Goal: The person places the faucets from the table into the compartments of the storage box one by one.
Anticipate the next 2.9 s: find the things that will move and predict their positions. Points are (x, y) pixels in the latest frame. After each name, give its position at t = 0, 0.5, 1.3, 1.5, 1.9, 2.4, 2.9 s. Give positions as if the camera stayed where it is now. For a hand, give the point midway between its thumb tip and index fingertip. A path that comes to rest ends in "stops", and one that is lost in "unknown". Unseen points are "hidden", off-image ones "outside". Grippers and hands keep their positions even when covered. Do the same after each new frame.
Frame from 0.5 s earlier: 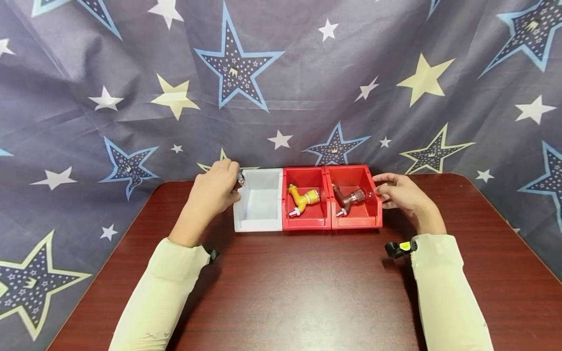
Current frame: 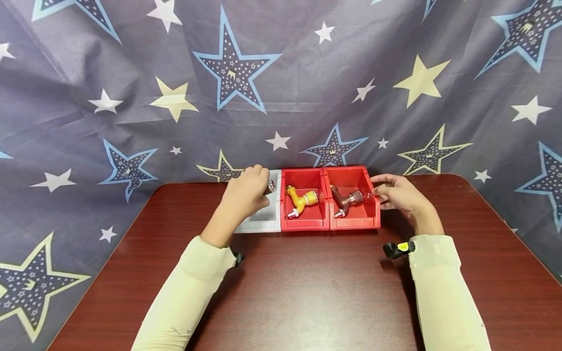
small silver faucet: (269, 186) (270, 196) (270, 198) (270, 200) stops
left hand: (257, 190) (260, 198) (262, 200) (261, 201) (261, 202) (260, 204) (259, 198)

